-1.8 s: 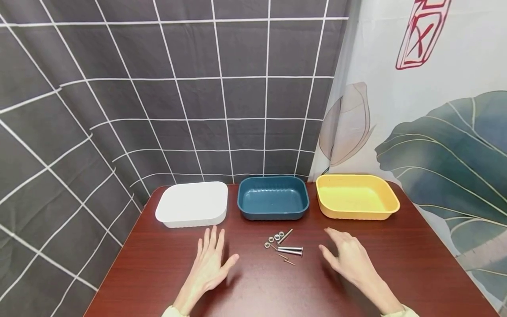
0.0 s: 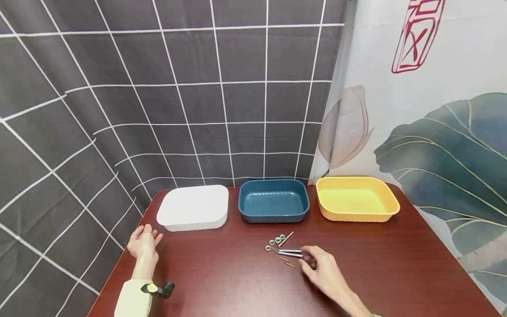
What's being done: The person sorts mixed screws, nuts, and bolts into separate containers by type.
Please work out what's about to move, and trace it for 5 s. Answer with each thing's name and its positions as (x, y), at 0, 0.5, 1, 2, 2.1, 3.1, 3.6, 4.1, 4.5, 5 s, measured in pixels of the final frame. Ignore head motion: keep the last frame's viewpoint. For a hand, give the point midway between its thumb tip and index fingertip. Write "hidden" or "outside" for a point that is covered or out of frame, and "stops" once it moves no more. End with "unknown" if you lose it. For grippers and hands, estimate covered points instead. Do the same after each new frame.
small thin screw: (290, 264) (290, 264) (290, 264) (288, 264) (288, 264) (286, 265) (287, 261) (276, 242) (258, 229) (227, 215)
left hand: (147, 227) (155, 222) (161, 221) stops
right hand: (305, 259) (304, 260) (298, 263) (293, 267) (293, 267) (291, 269) (291, 264) (280, 246) (262, 234) (232, 217)

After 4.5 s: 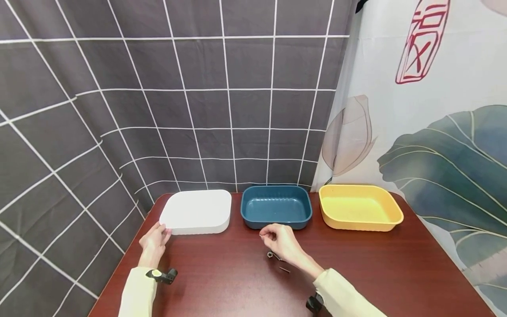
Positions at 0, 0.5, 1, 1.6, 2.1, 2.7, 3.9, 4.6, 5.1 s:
small thin screw: (261, 234) (231, 219) (215, 211) (208, 212) hidden hidden hidden hidden hidden
right hand: (265, 239) (235, 221) (219, 214) (213, 215) (212, 214) (224, 205) (265, 230) (282, 254) (288, 264)

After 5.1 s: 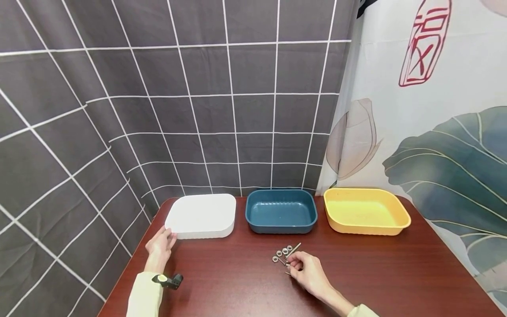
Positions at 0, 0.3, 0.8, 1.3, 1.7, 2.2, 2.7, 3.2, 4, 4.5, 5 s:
small thin screw: (288, 274) (288, 274) (289, 273) (288, 273) (288, 274) (282, 268) (268, 254) (253, 238) (227, 223) (219, 217) (214, 215)
right hand: (293, 268) (292, 272) (292, 277) (291, 278) (293, 278) (287, 271) (274, 256) (259, 241) (232, 224) (223, 219) (218, 217)

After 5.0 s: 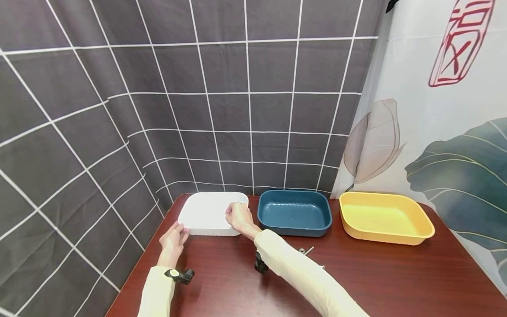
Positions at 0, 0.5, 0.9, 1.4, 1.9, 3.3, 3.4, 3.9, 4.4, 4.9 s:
right hand: (231, 216) (229, 215) (232, 211) (244, 213) (258, 217) (296, 261) (296, 263) (296, 265) stops

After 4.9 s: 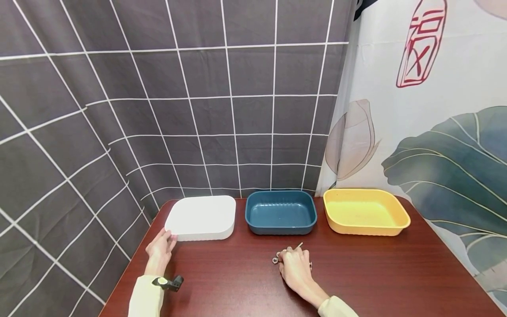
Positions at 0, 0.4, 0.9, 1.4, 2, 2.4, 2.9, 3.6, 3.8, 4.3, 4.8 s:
small thin screw: (280, 262) (279, 261) (276, 255) (267, 246) (247, 232) (232, 224) (219, 218) (209, 214) (209, 216) (204, 224) (204, 224)
right hand: (283, 266) (285, 265) (282, 261) (273, 251) (253, 236) (238, 226) (224, 221) (215, 217) (214, 220) (215, 219) (230, 222)

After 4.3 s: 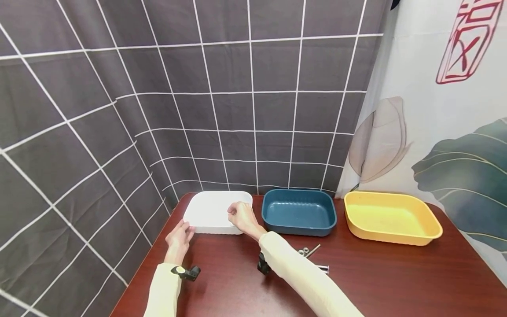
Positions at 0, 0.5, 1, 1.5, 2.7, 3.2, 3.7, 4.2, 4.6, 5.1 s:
left hand: (188, 223) (186, 225) (199, 225) (239, 223) (265, 219) stops
right hand: (232, 215) (247, 219) (268, 231) (287, 246) (332, 265) (328, 256) (322, 252) (318, 251) (316, 255) (318, 258)

